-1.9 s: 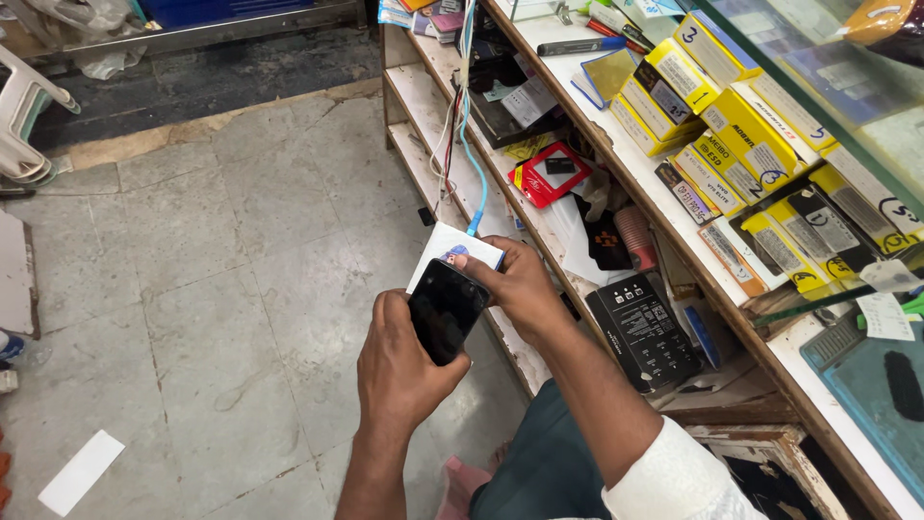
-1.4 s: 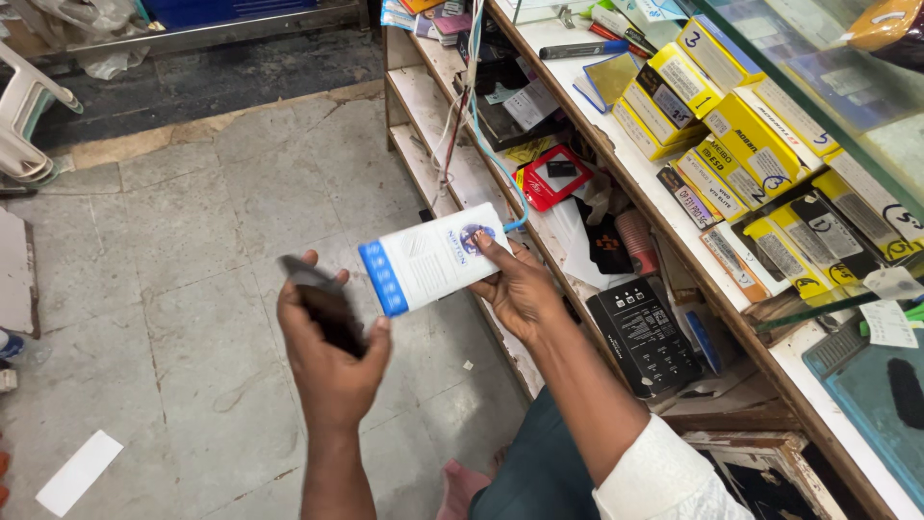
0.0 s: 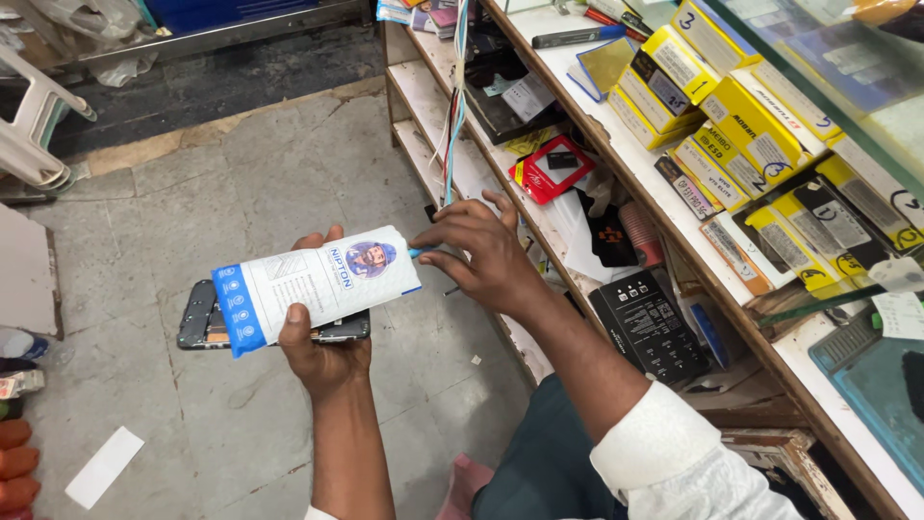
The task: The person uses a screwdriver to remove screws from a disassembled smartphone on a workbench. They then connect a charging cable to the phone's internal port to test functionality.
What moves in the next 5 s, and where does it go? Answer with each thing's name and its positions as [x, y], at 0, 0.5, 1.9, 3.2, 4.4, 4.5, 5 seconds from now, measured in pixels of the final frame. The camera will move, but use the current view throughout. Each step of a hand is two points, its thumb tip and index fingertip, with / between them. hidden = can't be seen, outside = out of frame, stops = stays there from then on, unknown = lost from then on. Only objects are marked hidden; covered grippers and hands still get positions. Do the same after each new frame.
black smartphone with open back: [260, 321] [248, 322] [187, 346] [279, 318] [259, 332] [257, 341] [290, 335]
white and blue Nipton pouch: [318, 287] [305, 288] [243, 303] [333, 287] [304, 294] [304, 298] [329, 295]
disassembled phone with white battery: hidden [412, 254] [424, 227] [500, 115] [439, 250] [436, 259] [430, 256]
light blue charging cable: [449, 166] [465, 157] [477, 125] [457, 114] [467, 127] [466, 131] [463, 136]
left hand: [300, 303]/[301, 240] [278, 303]/[268, 250] [215, 319]/[203, 265] [287, 304]/[306, 254] [291, 308]/[282, 257] [285, 310]/[280, 256] [331, 302]/[288, 258]
right hand: [421, 262]/[417, 245] [449, 251]/[444, 234] [456, 274]/[421, 190] [527, 194]/[489, 114] [459, 290]/[412, 222] [464, 295]/[415, 228] [444, 306]/[388, 219]

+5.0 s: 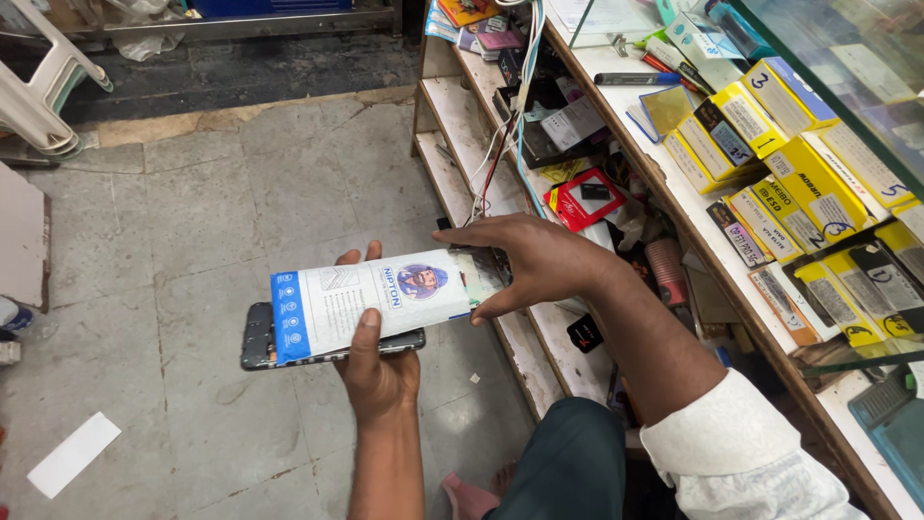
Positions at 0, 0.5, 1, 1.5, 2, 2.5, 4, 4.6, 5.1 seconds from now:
black smartphone with open back: [329, 342] [335, 351] [347, 346] [335, 352] [338, 354] [334, 356] [917, 102] [821, 107] [437, 257]
white and blue Nipton pouch: [371, 305] [351, 308] [358, 308] [340, 312] [344, 314] [341, 315] [907, 116] [860, 101] [911, 131]
disassembled phone with white battery: [474, 274] [465, 280] [459, 276] [442, 280] [447, 281] [445, 283] [920, 200] [894, 182] outside
light blue charging cable: [521, 159] [515, 164] [511, 169] [506, 174] [504, 175] [500, 174] [587, 122] [548, 100] [599, 150]
left hand: [376, 312]/[332, 262] [380, 314]/[340, 267] [388, 309]/[354, 263] [373, 310]/[349, 264] [378, 314]/[351, 264] [374, 317]/[344, 266] outside outside/[862, 81] [443, 246]/[458, 226]
right hand: [484, 326]/[435, 233] [478, 337]/[421, 229] [466, 320]/[426, 192] [480, 286]/[467, 254] [472, 284]/[467, 269] [470, 284]/[468, 271] [572, 186]/[575, 174] [567, 191]/[593, 157] [581, 228]/[581, 207]

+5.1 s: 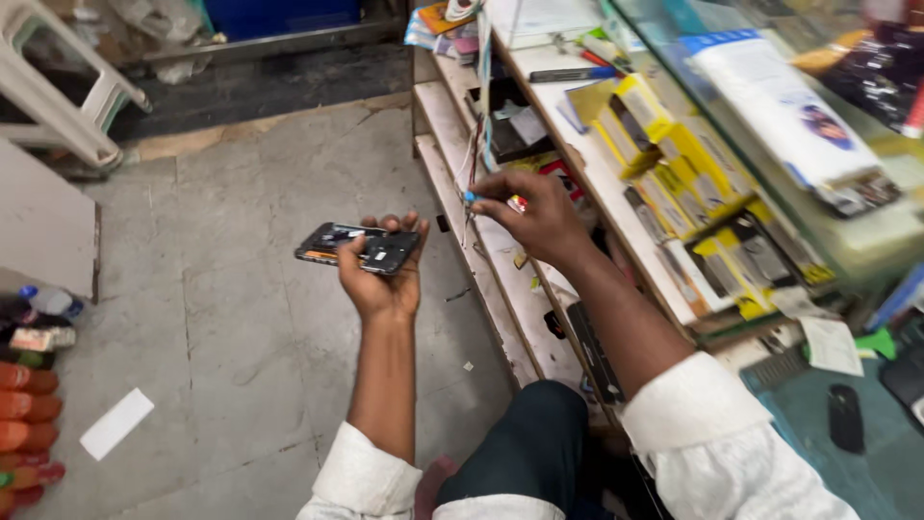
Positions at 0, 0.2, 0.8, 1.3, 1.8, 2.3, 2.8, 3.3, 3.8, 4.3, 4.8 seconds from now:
black smartphone with open back: [357, 248] [366, 253] [391, 258] [409, 249] [406, 249] [416, 258] [417, 267] [416, 299] [419, 290] [424, 293] [428, 287]
light blue charging cable: [485, 137] [459, 144] [430, 135] [435, 140] [437, 140] [443, 140] stops
left hand: [360, 238]/[374, 219] [365, 239]/[379, 225] [428, 267]/[399, 238] [426, 272]/[397, 237] [416, 278]/[390, 235] [406, 288]/[393, 249] [404, 298]/[391, 262] [428, 302]/[450, 294] [386, 259]/[471, 291] [392, 254]/[482, 288] [413, 258]/[475, 281]
right hand: [479, 210]/[479, 191] [453, 230]/[446, 212] [443, 208]/[436, 193] [446, 220]/[437, 212] [446, 224]/[437, 215] [464, 234]/[446, 231] [454, 248]/[446, 241] [452, 233]/[442, 227] [458, 210]/[444, 201] [464, 211]/[459, 207] [462, 204]/[452, 193]

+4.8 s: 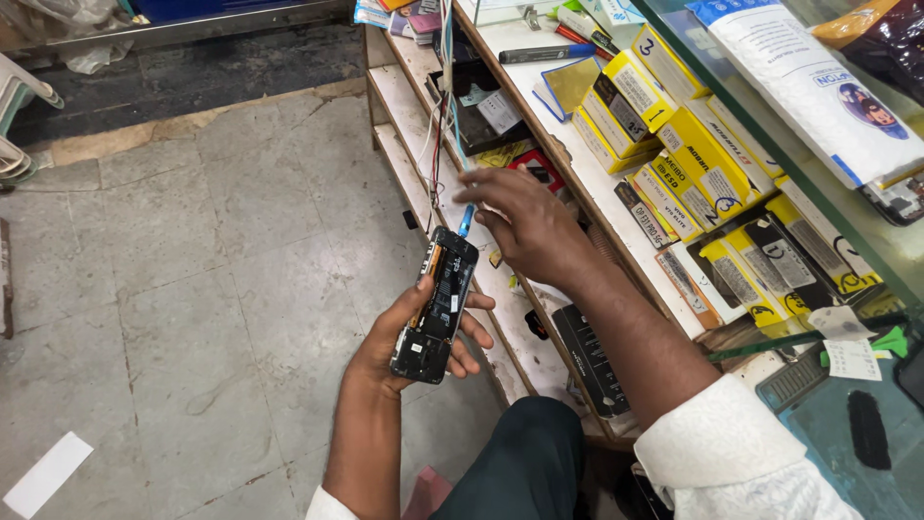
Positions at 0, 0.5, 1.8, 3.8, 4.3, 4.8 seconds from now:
black smartphone with open back: [435, 305] [450, 300] [460, 292] [441, 289] [435, 295] [396, 280]
light blue charging cable: [459, 144] [439, 149] [445, 147] [417, 150] [418, 153] [389, 146]
left hand: [420, 273]/[485, 297] [472, 287]/[473, 288] [492, 304]/[470, 284] [463, 317]/[428, 285] [463, 319]/[425, 288] [429, 300]/[384, 273]
right hand: [475, 215]/[464, 202] [463, 232]/[467, 247] [471, 244]/[453, 249] outside unknown

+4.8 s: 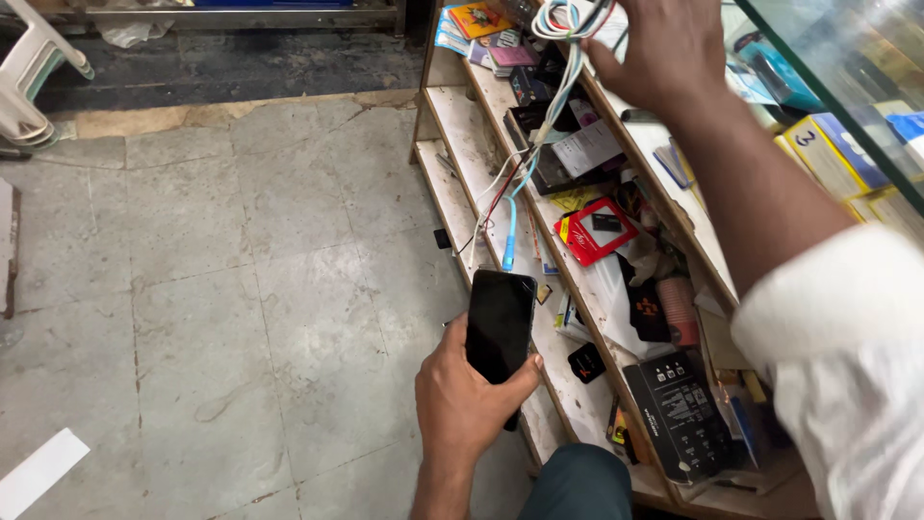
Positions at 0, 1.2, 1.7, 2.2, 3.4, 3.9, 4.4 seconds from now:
black smartphone with open back: [500, 332] [505, 323] [519, 330] [536, 337] [544, 343] stops
light blue charging cable: [514, 192] [509, 190] [523, 196] [534, 204] [532, 192] stops
left hand: [539, 361]/[484, 321] [541, 351]/[489, 314] [553, 360]/[504, 314] [563, 375]/[518, 318] [577, 353]/[560, 322] [575, 355]/[557, 326] [582, 361]/[562, 328]
right hand: [590, 47]/[612, 8] [576, 295]/[541, 313] [600, 272]/[560, 288] [567, 255]/[555, 263] [619, 266]/[616, 262] outside [605, 509]/[587, 483]

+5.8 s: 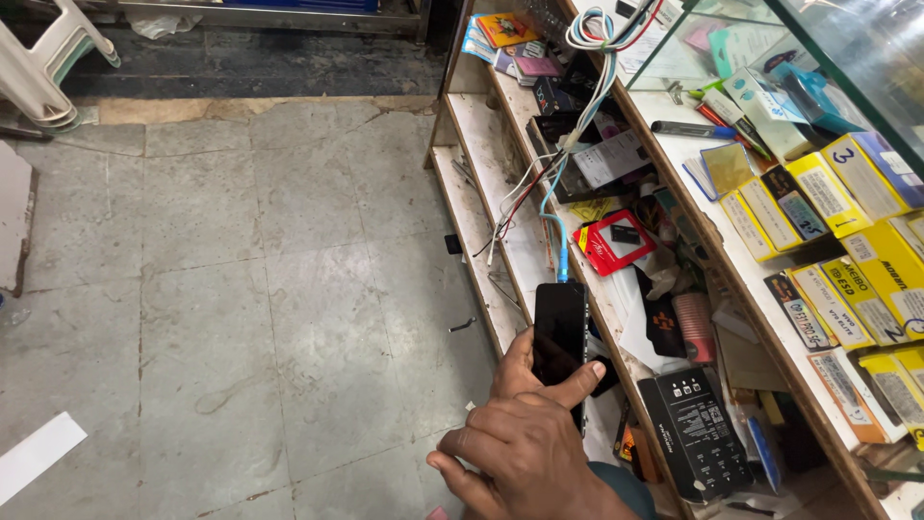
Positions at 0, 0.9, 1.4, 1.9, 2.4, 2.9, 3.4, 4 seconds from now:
black smartphone with open back: [559, 347] [563, 353] [561, 352] [558, 347] [554, 343] [560, 349] [565, 353] [584, 362]
left hand: [600, 365]/[573, 333] [603, 373]/[571, 338] [603, 370]/[577, 339] [602, 369]/[570, 329] [589, 356]/[561, 318] [603, 361]/[578, 329] [607, 366]/[577, 325] [623, 378]/[596, 337]
right hand: [435, 462]/[454, 451] [443, 467]/[460, 455] [445, 471]/[463, 459] [452, 473]/[471, 462] [578, 365]/[611, 322] [575, 361]/[591, 303] [586, 363]/[586, 321] [621, 260]/[593, 273]

